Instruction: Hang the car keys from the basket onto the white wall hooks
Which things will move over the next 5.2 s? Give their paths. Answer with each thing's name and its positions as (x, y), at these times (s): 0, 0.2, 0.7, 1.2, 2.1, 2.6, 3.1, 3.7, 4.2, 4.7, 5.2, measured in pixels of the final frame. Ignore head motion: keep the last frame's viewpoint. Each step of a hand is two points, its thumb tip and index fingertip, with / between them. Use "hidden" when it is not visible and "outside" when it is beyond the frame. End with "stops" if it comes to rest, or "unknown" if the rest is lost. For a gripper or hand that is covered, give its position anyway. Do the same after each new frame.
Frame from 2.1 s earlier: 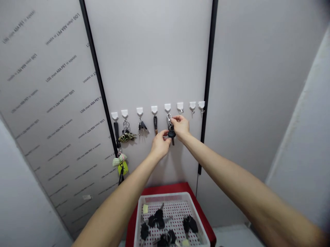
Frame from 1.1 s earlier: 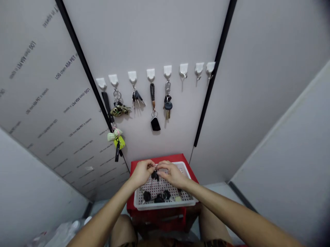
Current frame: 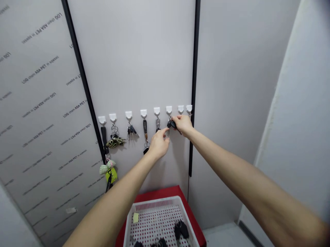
black-headed keys on a ring: (160, 244) (160, 244) (159, 246) (158, 222) (181, 124) (182, 126) stops
bunch of large black keys: (181, 230) (181, 230) (181, 230) (181, 230) (181, 230) (181, 230) (172, 230) (173, 198) (196, 126) (190, 125) (191, 125)
left hand: (168, 139)/(170, 129) (164, 153)/(164, 143) outside/(157, 240) (151, 223)/(156, 221) (184, 147)/(183, 134) (165, 216)/(166, 204) (165, 228)/(171, 225) (170, 191)/(171, 193) (171, 157)/(172, 155) (163, 159)/(163, 157) (130, 145)/(109, 125)
right hand: (172, 118)/(171, 122) (174, 120)/(172, 122) outside/(161, 240) (159, 213)/(160, 222) (184, 116)/(184, 119) (177, 188)/(173, 187) (174, 223)/(175, 225) (173, 193)/(172, 196) (196, 117)/(196, 122) (194, 118)/(194, 125) (144, 150)/(151, 124)

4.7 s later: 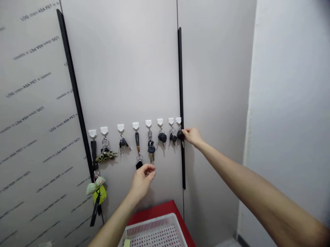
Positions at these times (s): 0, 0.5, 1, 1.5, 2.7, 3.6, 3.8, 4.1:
lanyard keychain with neon yellow tag: (98, 189) (98, 189) (98, 189) (102, 187) (136, 242) (145, 240) stops
bunch of brass keys on rings: (106, 155) (106, 155) (106, 155) (109, 154) (137, 208) (159, 240) stops
small bunch of slim black keys: (123, 143) (123, 143) (123, 143) (123, 144) (148, 227) hidden hidden hidden
black car fob with leather strap: (139, 156) (139, 156) (139, 156) (139, 156) (139, 156) (138, 151) (145, 202) outside
keys with metal clip: (151, 147) (151, 147) (151, 147) (151, 147) (151, 147) (146, 132) (147, 176) hidden
left hand: (155, 173)/(155, 170) (121, 160)/(100, 140) (117, 164)/(98, 140) (107, 158)/(92, 152) (139, 215)/(140, 209) (141, 135)/(142, 139) (146, 184)/(149, 187) (150, 201)/(151, 190)
right hand: (183, 129)/(184, 136) (135, 165)/(142, 137) (117, 166)/(128, 135) (121, 149)/(124, 139) (156, 228)/(156, 236) (148, 127)/(145, 130) (151, 171)/(147, 176) (167, 188)/(162, 184)

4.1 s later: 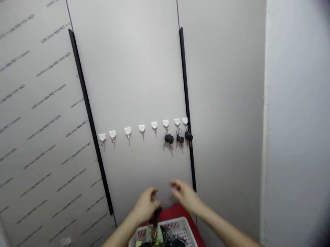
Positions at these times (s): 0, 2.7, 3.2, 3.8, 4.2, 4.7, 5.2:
lanyard keychain with neon yellow tag: (155, 235) (155, 235) (155, 235) (155, 235) outside (151, 246) (139, 232)
right hand: (175, 191)/(170, 187) (172, 186)/(175, 206) (174, 170)/(177, 193) (156, 190)/(158, 212) (151, 235)/(151, 237) (152, 218)/(152, 229) (134, 182)/(130, 178)

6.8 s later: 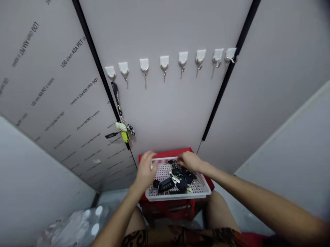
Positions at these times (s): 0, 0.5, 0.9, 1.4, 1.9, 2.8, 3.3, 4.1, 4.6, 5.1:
bunch of brass keys on rings: (176, 168) (173, 168) (174, 167) (163, 167) (187, 152) (139, 106) (131, 96) (129, 99) stops
black car fob with leather strap: (167, 185) (167, 185) (167, 185) (167, 185) (167, 185) (167, 185) (167, 185) (168, 179) (162, 163) (149, 146)
left hand: (155, 164)/(155, 155) (167, 172)/(166, 160) (162, 168)/(161, 156) (160, 167)/(159, 156) (170, 159)/(168, 151) (130, 90)/(130, 90) (124, 96)/(124, 90) (165, 184)/(166, 176) (167, 162)/(166, 164) (149, 135)/(147, 133)
right hand: (179, 165)/(178, 164) (178, 163)/(177, 165) (177, 167)/(177, 169) (169, 169)/(166, 170) (191, 136)/(192, 133) (138, 91)/(134, 90) (137, 92)/(132, 91) (177, 174)/(172, 173) (178, 157)/(175, 164) (156, 178)/(156, 178)

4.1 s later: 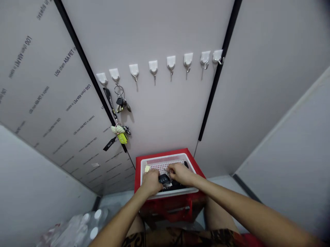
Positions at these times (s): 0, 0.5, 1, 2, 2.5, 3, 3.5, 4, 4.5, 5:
small bunch of slim black keys: hidden hidden hidden hidden hidden hidden hidden hidden (169, 179) (160, 156)
black car fob with leather strap: (164, 180) (156, 163) (141, 147) (151, 132) (146, 117) (149, 115) (142, 114) stops
left hand: (161, 185)/(161, 177) (161, 163)/(160, 165) (141, 137)/(139, 135) (154, 139)/(150, 130) (148, 125)/(146, 117) (150, 123)/(148, 116) (143, 131)/(141, 124) (175, 177)/(175, 173) (166, 179)/(170, 176) (162, 152)/(158, 149)
right hand: (172, 174)/(168, 174) (172, 158)/(169, 165) (148, 179)/(149, 179) (145, 95)/(145, 95) (135, 86)/(137, 82) (137, 85)/(137, 83) (164, 143)/(161, 143) (177, 169)/(174, 171) (180, 181)/(176, 176) (164, 158)/(159, 155)

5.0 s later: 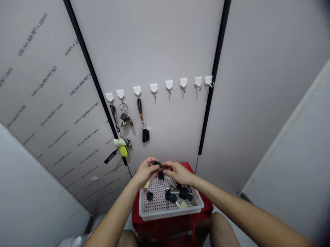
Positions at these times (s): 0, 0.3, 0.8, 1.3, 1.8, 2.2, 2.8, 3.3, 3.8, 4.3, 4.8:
small bunch of slim black keys: (160, 171) (163, 161) (157, 107) stops
black-headed keys on a ring: hidden hidden hidden hidden (181, 193) (178, 184) (170, 179) (168, 145) (168, 113) (171, 125) (170, 145)
left hand: (161, 167)/(158, 163) (157, 156)/(155, 152) (157, 116)/(156, 103) (157, 134)/(157, 123) (174, 197)/(175, 190) (168, 187)/(169, 184) (168, 176)/(169, 175) (168, 147)/(171, 144) (168, 117)/(165, 107) (170, 117)/(170, 115) (172, 130)/(175, 126)
right hand: (163, 173)/(159, 170) (163, 154)/(164, 159) (158, 97)/(158, 101) (165, 115)/(162, 112) (186, 200)/(183, 192) (182, 187)/(178, 185) (171, 179)/(167, 176) (171, 138)/(171, 142) (169, 102)/(168, 106) (171, 111)/(169, 110) (170, 129)/(164, 126)

